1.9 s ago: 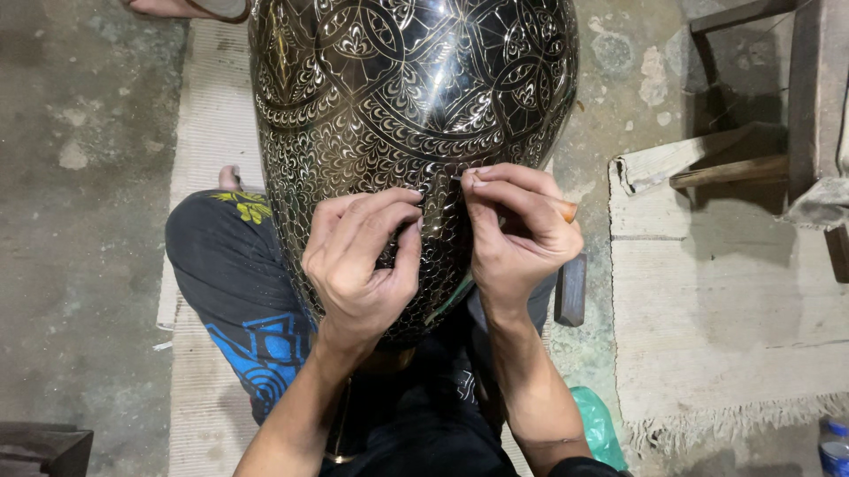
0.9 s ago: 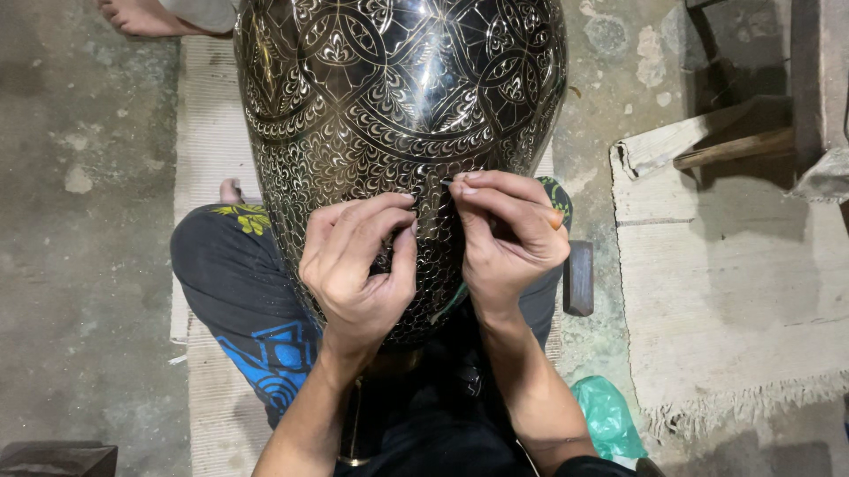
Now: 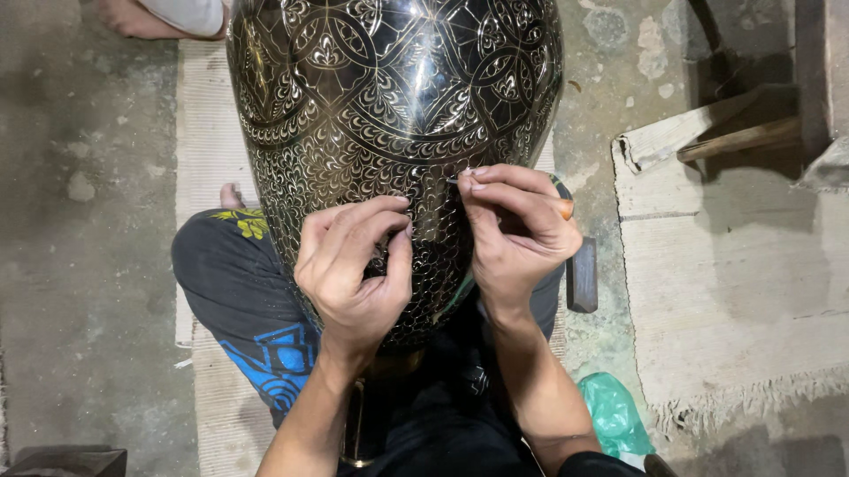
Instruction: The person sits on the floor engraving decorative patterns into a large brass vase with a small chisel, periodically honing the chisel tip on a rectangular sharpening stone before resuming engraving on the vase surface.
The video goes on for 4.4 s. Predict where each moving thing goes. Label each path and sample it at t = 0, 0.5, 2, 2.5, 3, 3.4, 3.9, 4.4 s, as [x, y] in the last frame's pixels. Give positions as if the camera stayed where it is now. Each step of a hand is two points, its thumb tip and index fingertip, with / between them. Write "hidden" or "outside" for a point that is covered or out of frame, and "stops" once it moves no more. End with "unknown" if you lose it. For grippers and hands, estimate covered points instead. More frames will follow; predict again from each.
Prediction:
small chisel with orange handle: [511, 193] [512, 203] [497, 223] [503, 220] [504, 225] [498, 232] [494, 234] [490, 237]
right hand: [459, 180]/[473, 183] [461, 187]/[473, 192] [454, 207]/[463, 209] [462, 208]/[472, 207] [464, 210]/[470, 211] [458, 216]/[463, 218] [452, 216]/[459, 221] [447, 220]/[454, 225]

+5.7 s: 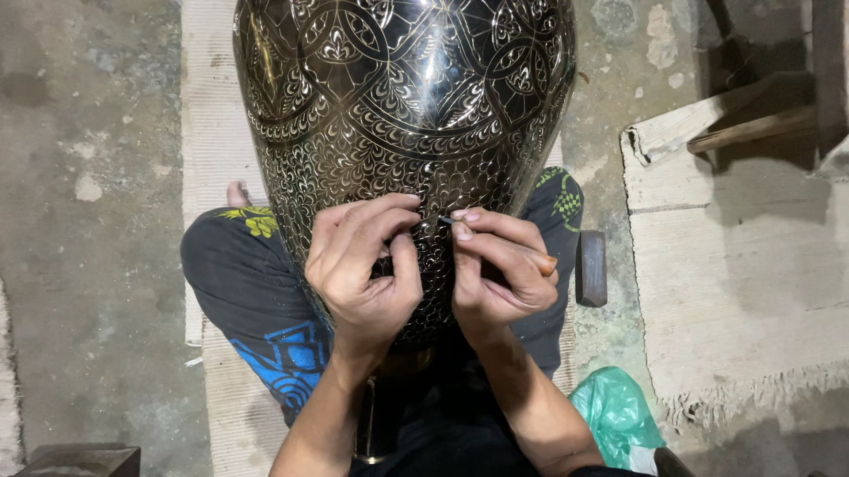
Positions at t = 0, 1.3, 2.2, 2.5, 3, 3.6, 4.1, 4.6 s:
small chisel with orange handle: [497, 241] [506, 238] [513, 229] [510, 229] [506, 233] [511, 236] [507, 236] [502, 234]
right hand: [455, 223]/[463, 229] [466, 221]/[472, 227] [475, 208]/[485, 210] [467, 208]/[478, 212] [464, 213]/[475, 217] [474, 216]/[481, 224] [465, 215]/[476, 223] [457, 212]/[468, 218]

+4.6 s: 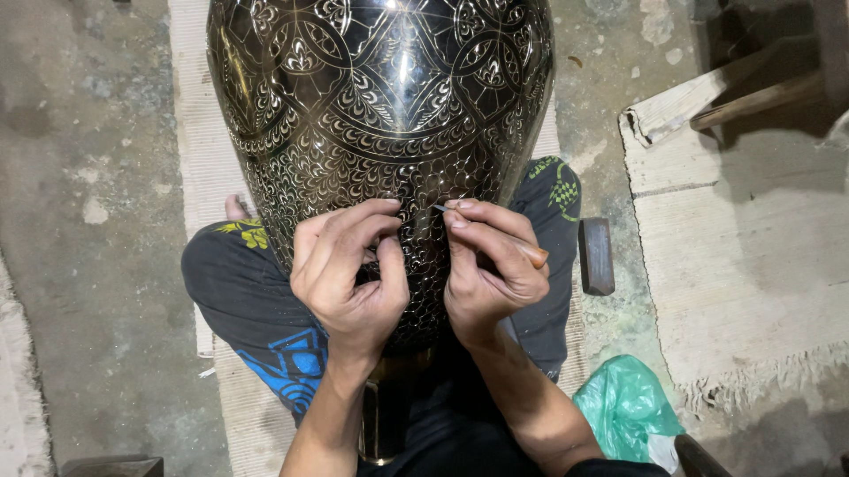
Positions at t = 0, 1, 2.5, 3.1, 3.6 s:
right hand: [444, 212]/[453, 218] [441, 221]/[451, 225] [438, 223]/[449, 227] [434, 227]/[444, 231] [435, 228]/[443, 232]

